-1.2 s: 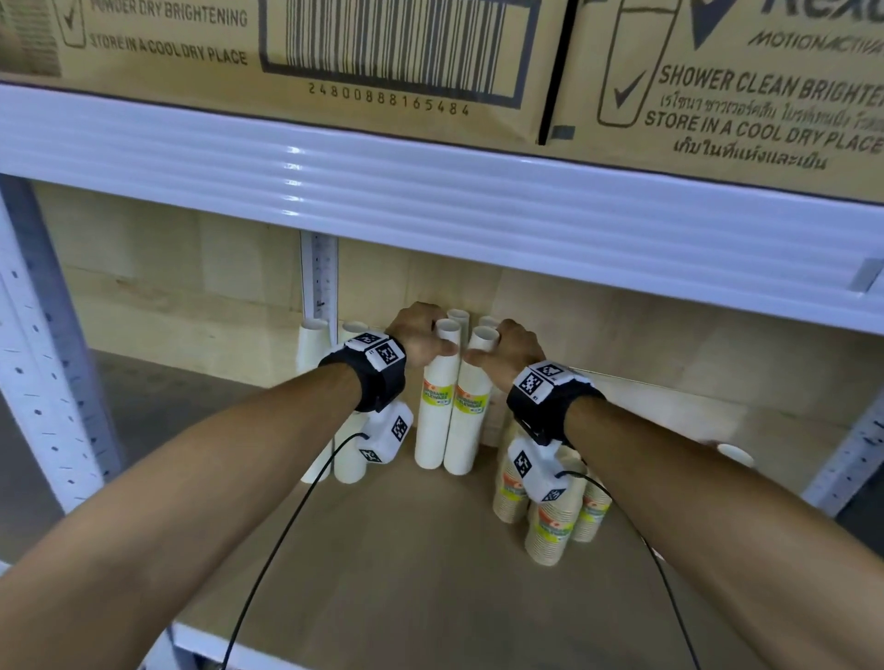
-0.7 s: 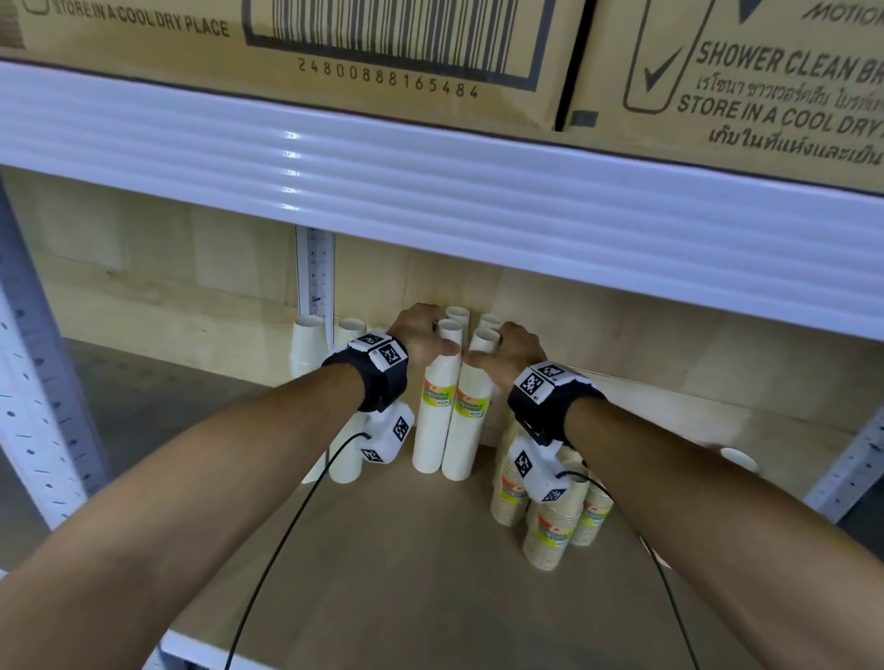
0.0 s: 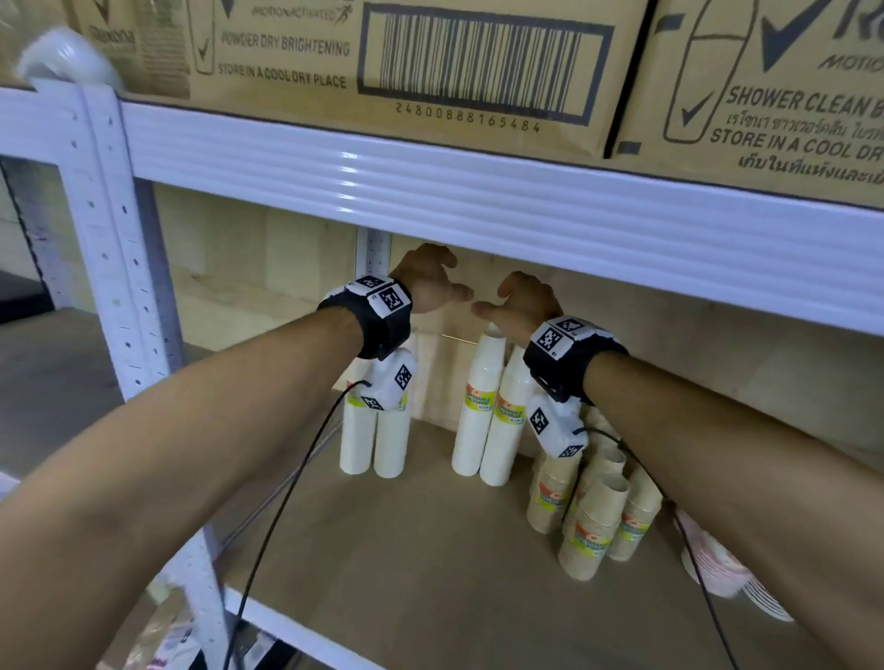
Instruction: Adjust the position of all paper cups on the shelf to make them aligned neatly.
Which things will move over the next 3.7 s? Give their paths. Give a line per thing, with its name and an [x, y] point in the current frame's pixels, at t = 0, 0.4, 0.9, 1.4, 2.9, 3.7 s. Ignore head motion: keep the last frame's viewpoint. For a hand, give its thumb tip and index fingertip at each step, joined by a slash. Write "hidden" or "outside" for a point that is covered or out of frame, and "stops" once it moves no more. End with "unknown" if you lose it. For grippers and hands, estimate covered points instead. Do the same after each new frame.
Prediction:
tall white paper cup stack: [359, 419] [359, 419] [355, 400] [355, 401] [467, 428] [471, 430]
tall white paper cup stack: [394, 421] [394, 421] [390, 402] [392, 405] [502, 437] [506, 439]
left hand: [476, 288]/[452, 287] [393, 294]/[370, 263] [382, 349]/[361, 321] [381, 354]/[368, 331] [490, 377]/[481, 354] [491, 374]/[482, 346]
right hand: [476, 304]/[500, 292] [396, 326]/[429, 301] [383, 353]/[409, 339] [392, 353]/[414, 339] [502, 379]/[528, 345] [503, 373]/[532, 339]

